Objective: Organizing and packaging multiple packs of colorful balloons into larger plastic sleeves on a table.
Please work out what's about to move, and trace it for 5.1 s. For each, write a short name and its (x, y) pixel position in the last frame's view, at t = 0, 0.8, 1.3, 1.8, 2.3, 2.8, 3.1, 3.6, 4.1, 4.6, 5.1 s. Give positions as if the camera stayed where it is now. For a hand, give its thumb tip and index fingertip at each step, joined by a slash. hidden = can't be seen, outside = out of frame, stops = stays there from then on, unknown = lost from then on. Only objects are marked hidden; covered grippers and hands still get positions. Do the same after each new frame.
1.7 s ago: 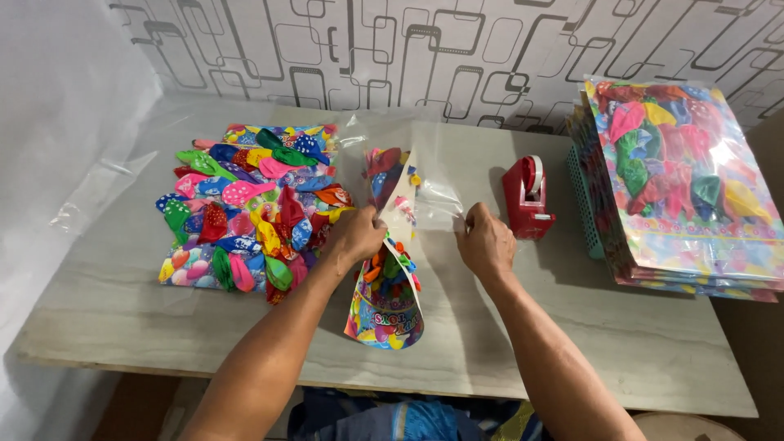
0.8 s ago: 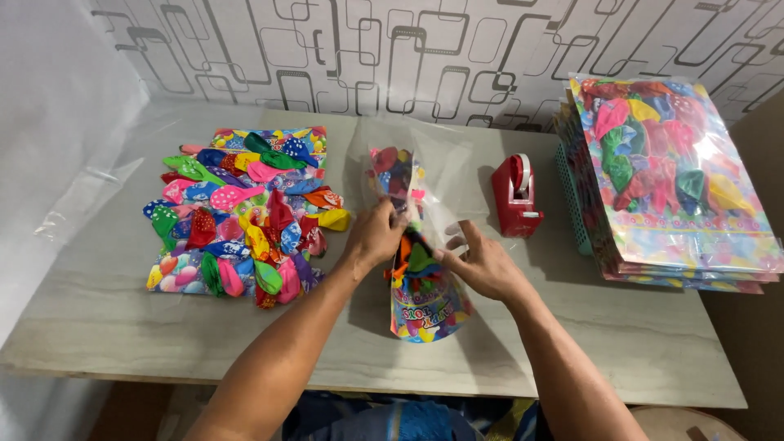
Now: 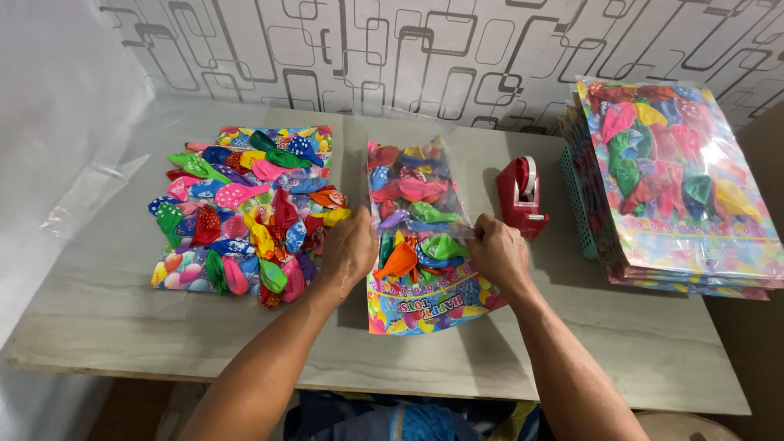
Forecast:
colorful card of balloons: (420, 235) (415, 224) (414, 215) (411, 212) (401, 207) (395, 207) (398, 205) stops
clear plastic sleeve: (410, 174) (410, 172) (401, 173) stops
left hand: (374, 230)/(369, 226) (358, 227)/(353, 227) (361, 220)/(357, 227) (355, 220)/(350, 219) (351, 237)/(346, 239) (346, 243)/(336, 229) (350, 232)/(339, 232) (360, 231)/(353, 214) (355, 214)/(352, 220) (359, 247)/(350, 238) (351, 239)/(345, 246)
right hand: (470, 240)/(475, 237) (464, 245)/(470, 231) (508, 259)/(472, 230) (446, 268)/(446, 263) (437, 253)/(441, 241) (463, 239)/(457, 231) (464, 243)/(469, 238) (463, 241)/(461, 235) (457, 243)/(457, 241) (462, 242)/(465, 245) (464, 245)/(468, 253)

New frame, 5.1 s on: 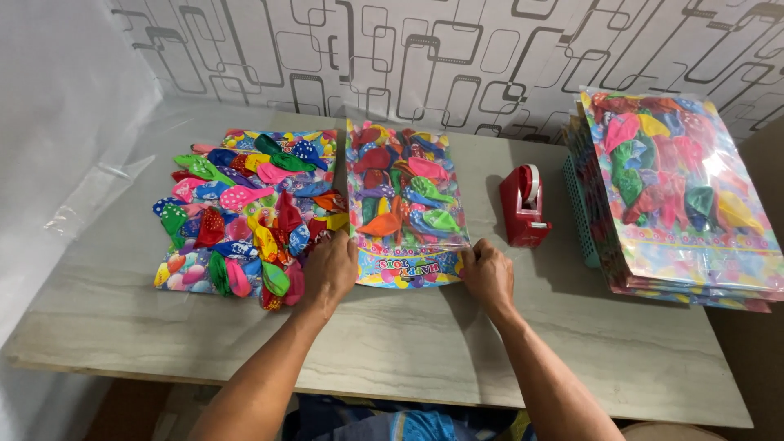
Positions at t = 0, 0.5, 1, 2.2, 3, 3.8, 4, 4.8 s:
clear plastic sleeve: (402, 183) (402, 184) (402, 187) (403, 192) (402, 195) (399, 197) (399, 200) (398, 221)
left hand: (355, 243)/(349, 250) (357, 244)/(351, 253) (355, 246)/(349, 251) (357, 252)/(349, 255) (349, 249)/(354, 242) (346, 260)/(357, 239) (351, 263)/(351, 243) (337, 238)/(338, 217)
right hand: (467, 250)/(471, 259) (464, 250)/(467, 264) (462, 258)/(466, 263) (464, 256)/(466, 266) (467, 254)/(471, 249) (468, 267)/(463, 246) (467, 267)/(463, 248) (452, 291)/(445, 287)

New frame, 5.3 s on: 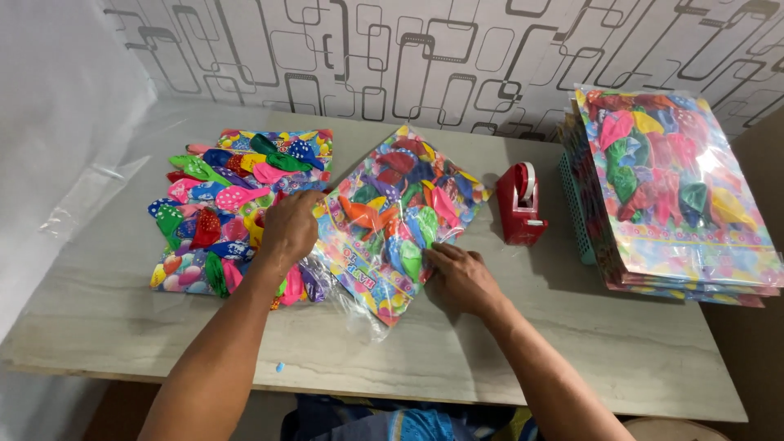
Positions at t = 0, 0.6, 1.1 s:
colorful card of balloons: (394, 220) (391, 261) (391, 248)
clear plastic sleeve: (390, 227) (383, 260) (382, 245)
left hand: (306, 215)/(326, 197) (344, 184)/(346, 187) (377, 282)/(361, 295)
right hand: (437, 276)/(425, 253) (408, 303)/(399, 275) (413, 270)/(429, 237)

